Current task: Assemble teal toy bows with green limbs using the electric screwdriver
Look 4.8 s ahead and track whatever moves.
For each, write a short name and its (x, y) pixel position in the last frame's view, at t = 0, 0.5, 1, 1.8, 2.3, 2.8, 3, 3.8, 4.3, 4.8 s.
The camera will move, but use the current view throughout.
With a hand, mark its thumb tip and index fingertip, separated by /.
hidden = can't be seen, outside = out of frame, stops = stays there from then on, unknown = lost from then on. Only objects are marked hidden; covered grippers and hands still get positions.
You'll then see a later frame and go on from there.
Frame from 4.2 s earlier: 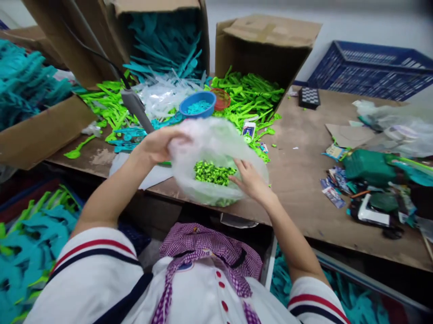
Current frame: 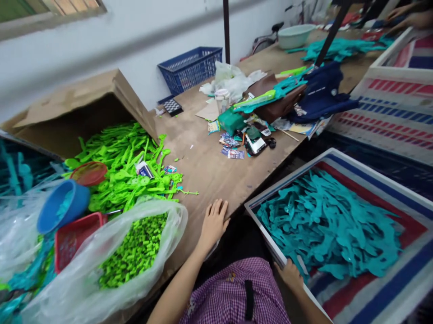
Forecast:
bunch of teal bow bodies: hidden hidden (361, 198) (353, 210) (352, 212) (357, 212) (360, 214) (393, 234) (392, 233) (431, 223)
left hand: (227, 218)/(227, 202) (223, 217)/(224, 204) (294, 232)/(291, 221) (331, 231)/(315, 227) (343, 235)/(325, 232) (344, 233)/(334, 230) (344, 234)/(331, 229) (333, 254)/(314, 241) (360, 263)/(337, 249) unknown

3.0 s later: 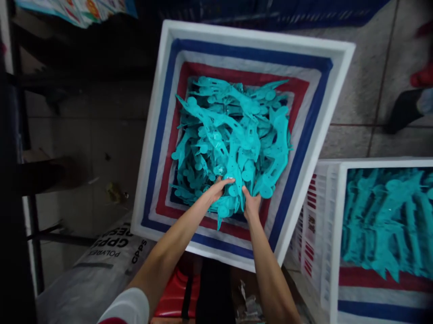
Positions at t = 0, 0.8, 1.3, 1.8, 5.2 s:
bunch of teal bow bodies: (235, 148) outside hidden hidden hidden
left hand: (236, 179)/(231, 172) outside/(172, 296) outside unknown
right hand: (243, 185)/(252, 180) outside/(224, 318) outside unknown

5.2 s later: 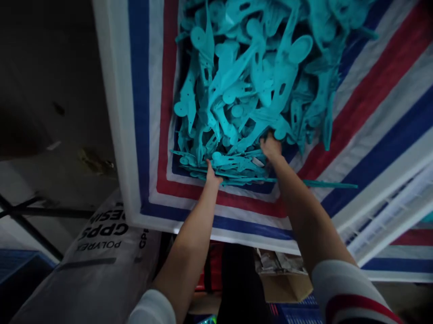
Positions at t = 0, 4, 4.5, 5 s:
bunch of teal bow bodies: (240, 126) (238, 299) outside hidden
left hand: (209, 157)/(222, 158) (177, 235)/(188, 216) outside unknown
right hand: (261, 140)/(266, 132) (225, 278)/(222, 246) outside unknown

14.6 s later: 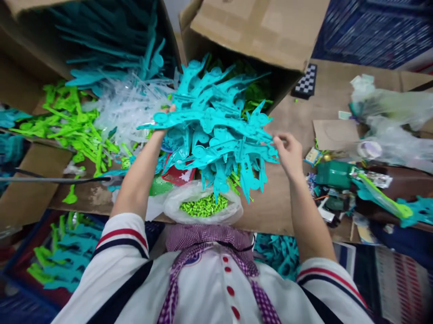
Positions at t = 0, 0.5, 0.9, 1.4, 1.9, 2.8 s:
bunch of teal bow bodies: (213, 131) (217, 133) (221, 135) stops
right hand: (272, 137)/(270, 138) (255, 210)/(253, 208) (235, 223)/(233, 219) (231, 222)/(230, 218) (203, 220)/(201, 211) (183, 181)/(177, 176)

